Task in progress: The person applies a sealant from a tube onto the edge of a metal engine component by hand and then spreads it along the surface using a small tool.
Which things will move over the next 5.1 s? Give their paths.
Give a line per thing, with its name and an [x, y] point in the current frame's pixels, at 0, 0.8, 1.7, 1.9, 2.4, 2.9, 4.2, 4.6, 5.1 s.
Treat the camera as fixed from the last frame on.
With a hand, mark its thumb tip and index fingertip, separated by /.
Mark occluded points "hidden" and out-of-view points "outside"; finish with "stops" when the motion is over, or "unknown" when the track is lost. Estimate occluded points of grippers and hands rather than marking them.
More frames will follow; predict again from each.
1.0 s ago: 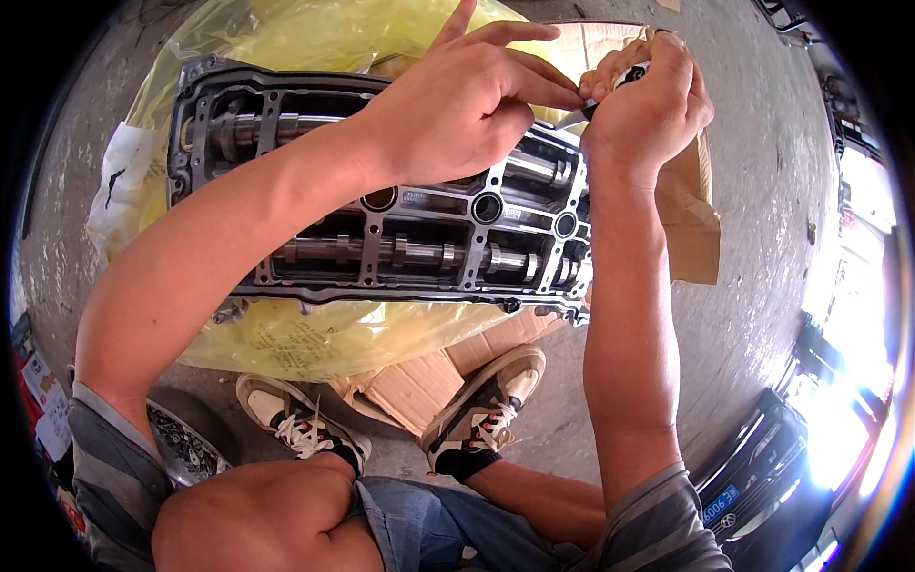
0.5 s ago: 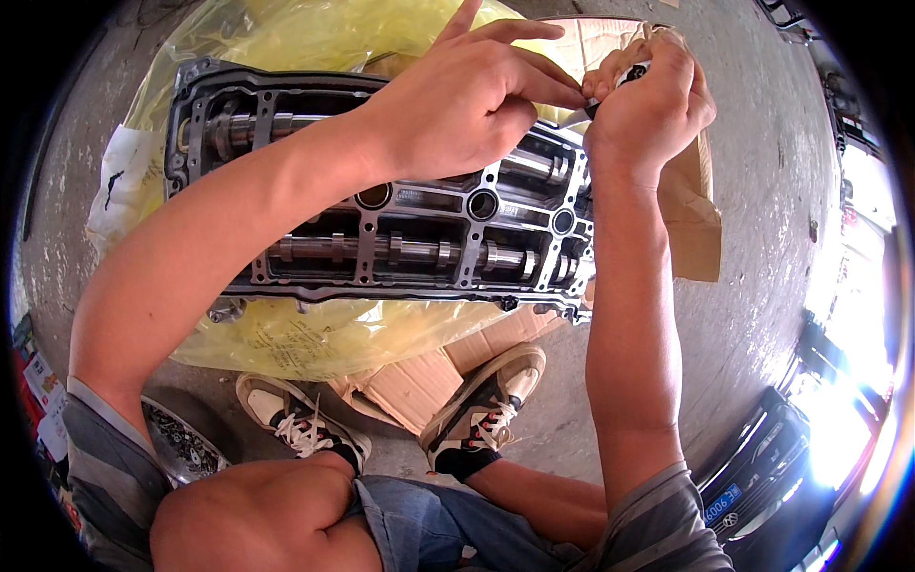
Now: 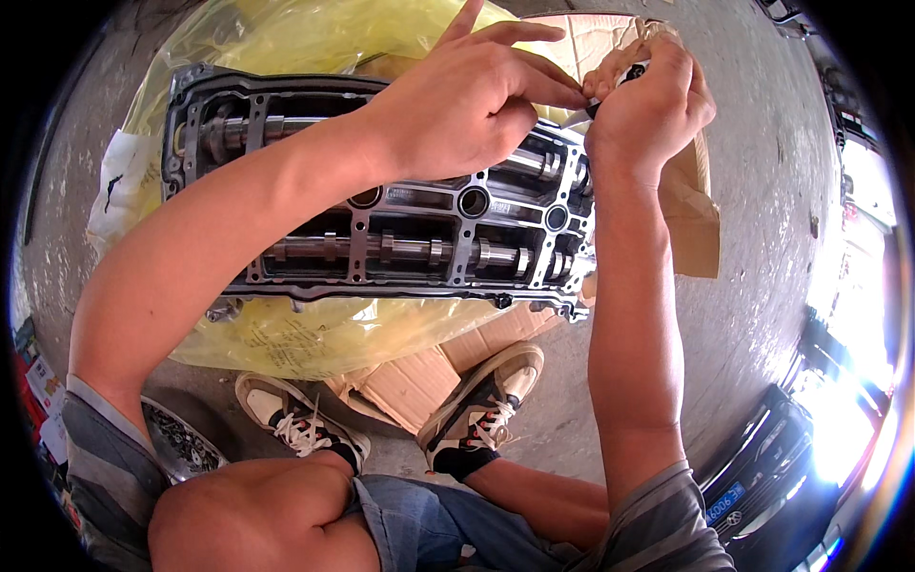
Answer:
silver sealant tube with nozzle: [619, 86] [637, 99] [651, 108] [658, 112] [659, 110] [663, 110] [677, 113] stops
left hand: [529, 114]/[594, 112] [553, 123]/[607, 120] [571, 128]/[622, 128] [579, 130]/[632, 131] [583, 123]/[632, 128] [592, 119]/[639, 128] [615, 129]/[665, 136] [622, 127]/[665, 135] [625, 129]/[667, 136]
right hand: [667, 45]/[629, 64] [679, 62]/[643, 79] [698, 73]/[662, 83] [701, 78]/[667, 86] [701, 80]/[668, 91] [704, 80]/[672, 80] [708, 87]/[680, 88] [712, 86]/[686, 83] [713, 90]/[687, 92]

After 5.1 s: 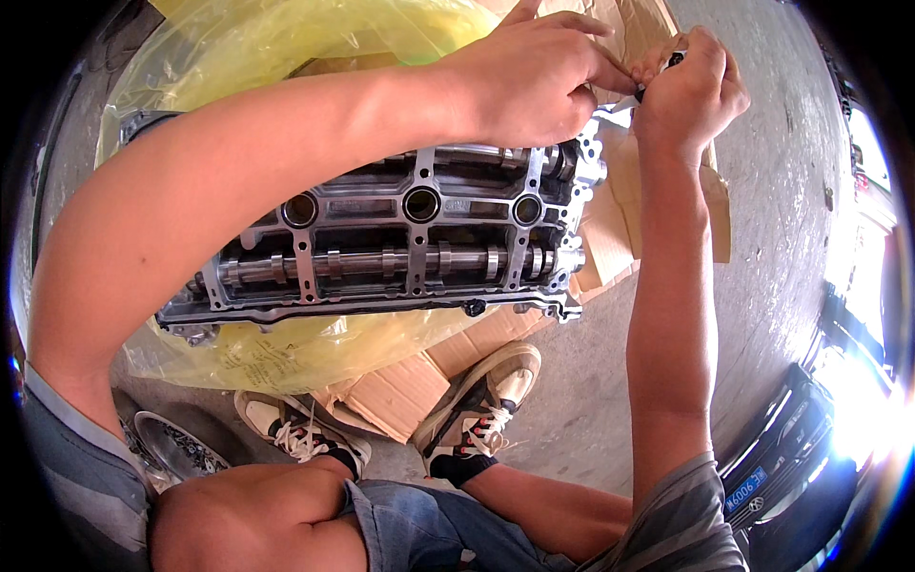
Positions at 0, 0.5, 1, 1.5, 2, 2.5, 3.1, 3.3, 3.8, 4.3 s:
silver sealant tube with nozzle: [662, 73] [671, 78] [677, 83] [681, 87] [681, 80] [784, 193] [838, 315] [864, 324] [808, 442] hidden
left hand: [591, 93]/[649, 98] [601, 97]/[654, 99] [611, 106]/[660, 110] [615, 105]/[666, 113] [613, 100]/[653, 94] unknown
right hand: [701, 39]/[670, 44] [706, 50]/[684, 58] [711, 49]/[683, 55] [705, 53]/[698, 62] [721, 56]/[692, 67] unknown

